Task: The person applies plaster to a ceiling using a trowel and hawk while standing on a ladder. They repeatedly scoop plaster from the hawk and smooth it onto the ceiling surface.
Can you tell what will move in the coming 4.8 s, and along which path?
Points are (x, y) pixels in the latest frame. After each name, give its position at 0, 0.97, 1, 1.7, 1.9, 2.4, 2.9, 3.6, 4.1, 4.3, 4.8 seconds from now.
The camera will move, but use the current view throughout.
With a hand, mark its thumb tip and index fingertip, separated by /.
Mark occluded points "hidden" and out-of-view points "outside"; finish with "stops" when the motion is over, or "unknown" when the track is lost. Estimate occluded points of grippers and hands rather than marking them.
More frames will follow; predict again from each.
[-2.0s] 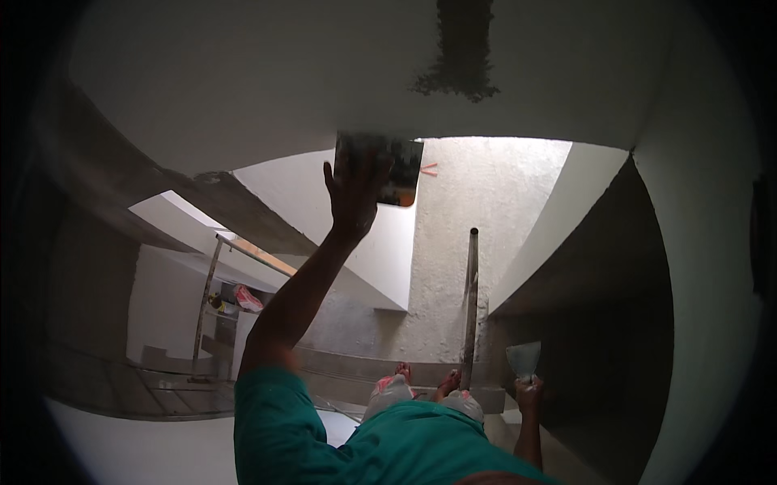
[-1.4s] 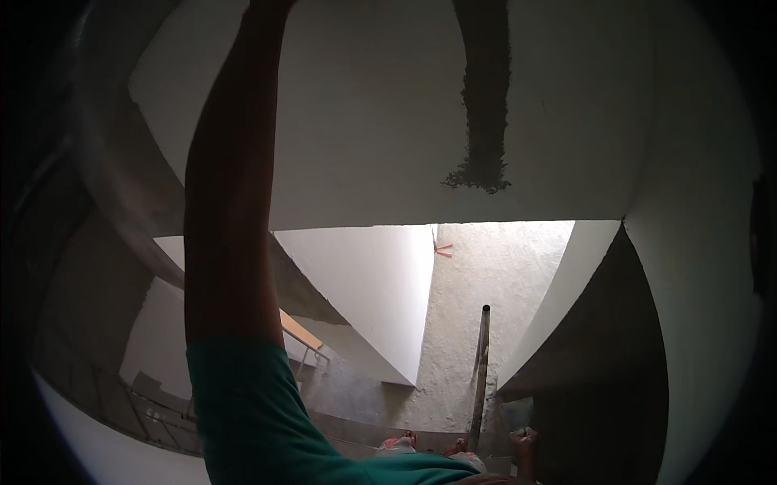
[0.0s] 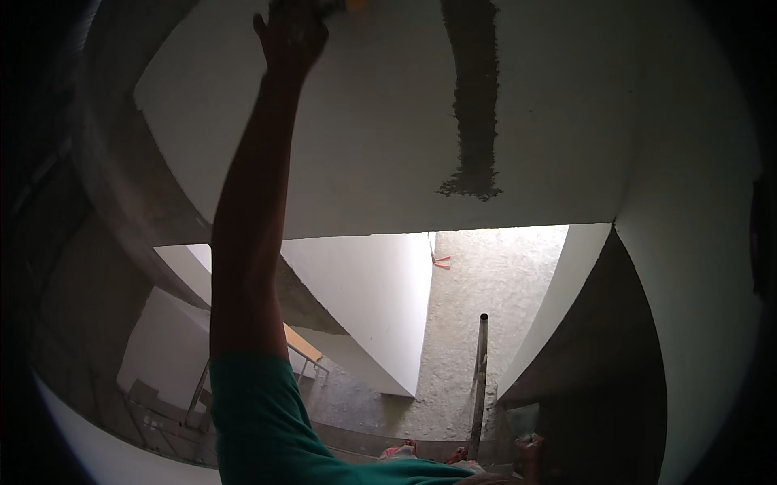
wide steel skimming blade with orange grip: (330, 5) (393, 279) (391, 290) (392, 383) (375, 375) (305, 350) (339, 364) (377, 372) (349, 311) (330, 259) (357, 222)
small triangular putty knife: (523, 421) (530, 422) (528, 419) (430, 371) (414, 369) (373, 378) (404, 340) (444, 373) (503, 440) (515, 437) (534, 442)
left hand: (305, 11)/outside (384, 296)/(391, 270) (385, 308)/(390, 282) (391, 396)/(395, 371) (369, 388)/(373, 364) (321, 366)/(306, 349) (330, 374)/(338, 366) (376, 401)/(371, 386) (356, 322)/(349, 312) (346, 277)/(340, 266) (374, 238)/(349, 227)
right hand: (519, 441)/(529, 439) (522, 444)/(530, 445) (522, 442)/(530, 442) (442, 398)/(451, 380) (426, 396)/(435, 372) (374, 404)/(384, 410) (396, 367)/(406, 350) (462, 380)/(457, 356) (500, 461)/(511, 445) (508, 458)/(518, 450) (522, 462)/(531, 458)

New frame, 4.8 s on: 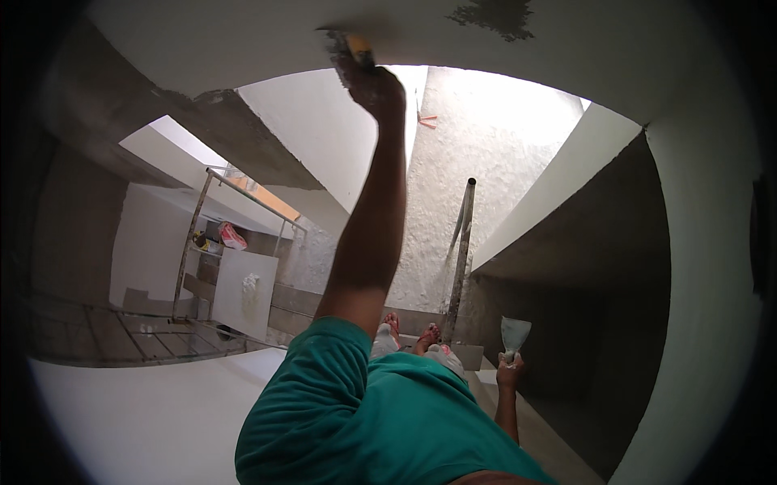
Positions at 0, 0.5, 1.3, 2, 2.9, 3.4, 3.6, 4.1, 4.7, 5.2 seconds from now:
wide steel skimming blade with orange grip: (350, 47) (292, 73) (511, 86) (299, 52) (256, 76) (299, 53) (405, 56) (383, 73) (329, 61) (318, 38)
small triangular putty knife: (515, 335) (520, 341) (529, 349) (523, 344) (524, 343) (522, 356) (524, 352) (525, 354) (521, 352) (497, 346)
left hand: (369, 66)/(339, 53) (315, 90)/(297, 80) (525, 113)/(504, 76) (325, 73)/(301, 52) (278, 92)/(256, 78) (323, 73)/(299, 56) (422, 79)/(394, 51) (385, 98)/(373, 61) (330, 83)/(337, 49) (304, 46)/(312, 7)
right hand: (500, 355)/(510, 352) (507, 360)/(514, 361) (512, 367)/(518, 370) (509, 363)/(516, 365) (509, 362)/(516, 365) (508, 373)/(515, 377) (509, 371)/(515, 374) (511, 372)/(517, 374) (510, 371)/(515, 375) (489, 366)/(493, 370)

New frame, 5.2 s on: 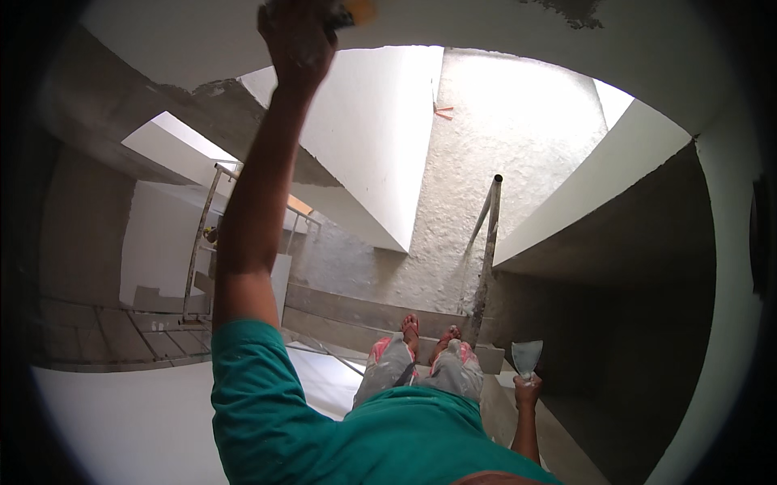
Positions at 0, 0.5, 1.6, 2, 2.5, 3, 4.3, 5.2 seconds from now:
wide steel skimming blade with orange grip: (334, 10) outside outside outside (364, 70) hidden (338, 33) (393, 244)
small triangular putty knife: (526, 358) (514, 356) hidden hidden hidden hidden hidden (456, 250)
left hand: (317, 21)/outside (325, 23)/outside outside outside (357, 100)/(378, 60) outside (338, 61)/(344, 21) (398, 280)/(401, 261)
right hand: (517, 379)/(521, 382) (508, 375)/(512, 377) (459, 380)/(462, 375) (461, 392)/(466, 390) (458, 391)/(461, 389) (452, 393)/(455, 389) (455, 391)/(458, 389) (464, 282)/(478, 266)

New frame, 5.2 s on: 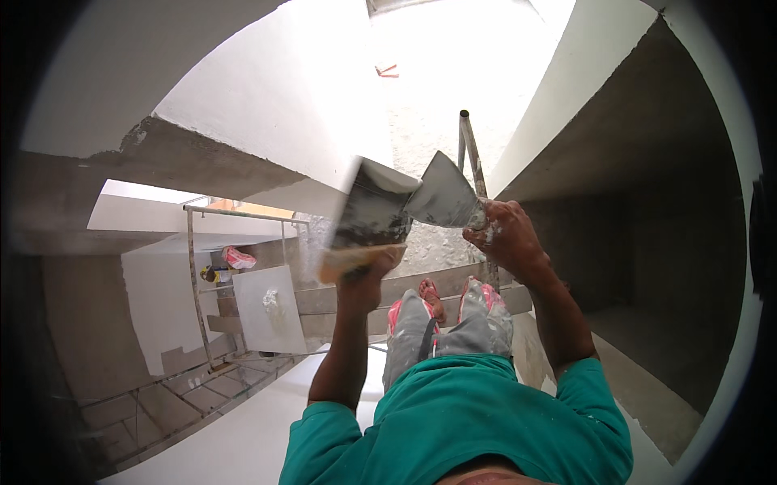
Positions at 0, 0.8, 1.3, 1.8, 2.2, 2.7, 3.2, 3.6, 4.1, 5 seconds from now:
wide steel skimming blade with orange grip: (370, 218) outside (265, 61) (119, 3) (266, 67) (441, 269) (498, 258) (545, 254) (549, 248) (487, 249)
small triangular putty knife: (444, 199) (481, 258) (494, 254) (489, 262) (499, 255) (463, 257) (558, 244) (599, 238) (604, 231) (523, 197)
left hand: (390, 256)/(386, 233) outside (273, 94)/(269, 47) unknown
right hand: (466, 232)/(475, 208) (479, 282)/(484, 280) (492, 281)/(501, 271) (490, 285)/(497, 286) (498, 282)/(507, 279) (456, 283)/(461, 260) (536, 276)/(557, 258) (574, 268)/(598, 252) (582, 258)/(606, 242) (515, 238)/(521, 202)

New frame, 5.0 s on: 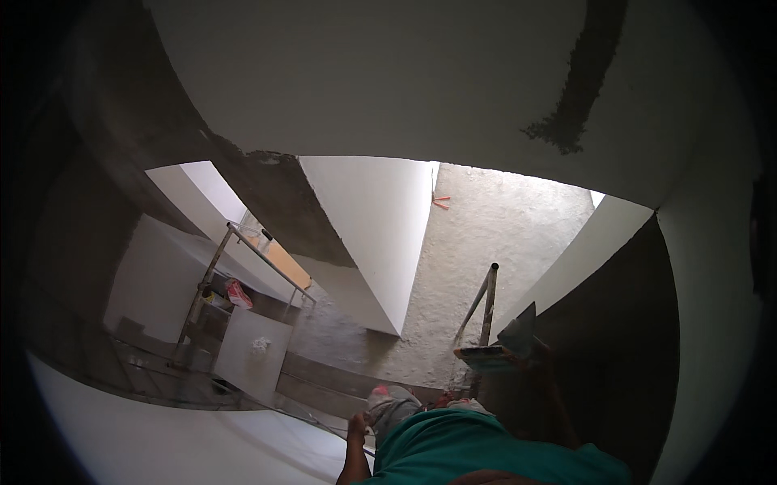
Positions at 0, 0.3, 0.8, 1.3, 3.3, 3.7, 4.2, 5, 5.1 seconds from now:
wide steel skimming blade with orange grip: (487, 359) (444, 366) (367, 233) (367, 18) (460, 92) (449, 177) (513, 8) (471, 167) (462, 184)
small triangular putty knife: (520, 332) (459, 338) (520, 334) (519, 378) (538, 395) (542, 398) (537, 391) (540, 399) (541, 400)
left hand: (365, 413)/(363, 413) (432, 385)/(433, 354) (367, 258)/(363, 242) (360, 22)/outside (446, 107)/(481, 74) (440, 191)/(463, 168) (473, 17)/outside (462, 181)/(487, 158) (455, 197)/(478, 175)
right hand: (507, 356)/(517, 335) (458, 363)/(461, 347) (500, 357)/(526, 344) (502, 398)/(523, 391) (526, 415)/(538, 406) (528, 417)/(535, 408) (520, 411)/(535, 404) (526, 418)/(535, 409) (529, 419)/(536, 412)

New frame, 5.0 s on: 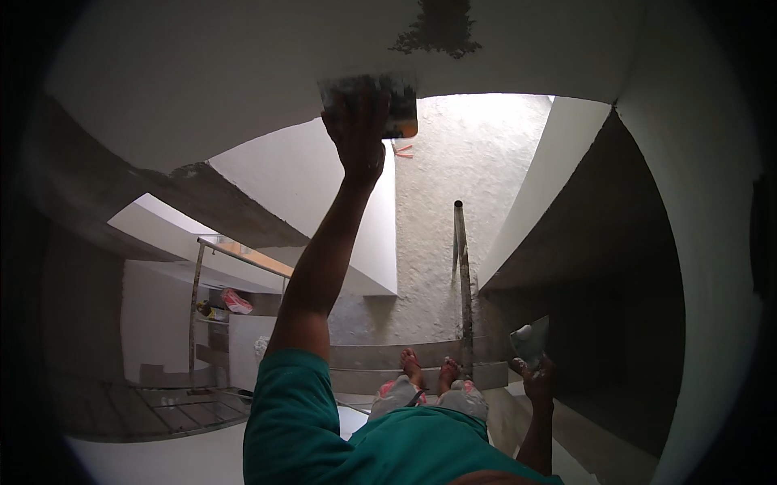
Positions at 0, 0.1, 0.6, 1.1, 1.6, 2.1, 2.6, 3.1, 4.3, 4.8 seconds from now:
wide steel skimming blade with orange grip: (370, 108) (370, 129) outside (257, 47) (320, 153) (297, 142) (276, 132) (238, 53) (283, 99) hidden
small triangular putty knife: (531, 341) (532, 342) (524, 325) (521, 333) (526, 338) (509, 332) (517, 337) (513, 335) stops
left hand: (368, 126)/(383, 93) (369, 145)/(382, 113) (224, 18)/outside (253, 56)/(254, 10) (319, 172)/(317, 137) (172, 49)/(167, 10) (286, 149)/(276, 118) (242, 75)/(232, 32) (286, 124)/(278, 80) outside
right hand: (519, 365)/(528, 353) (523, 366)/(529, 356) (511, 356)/(532, 340) (512, 358)/(525, 349) (516, 361)/(526, 351) (503, 354)/(509, 347) (508, 360)/(515, 352) stops

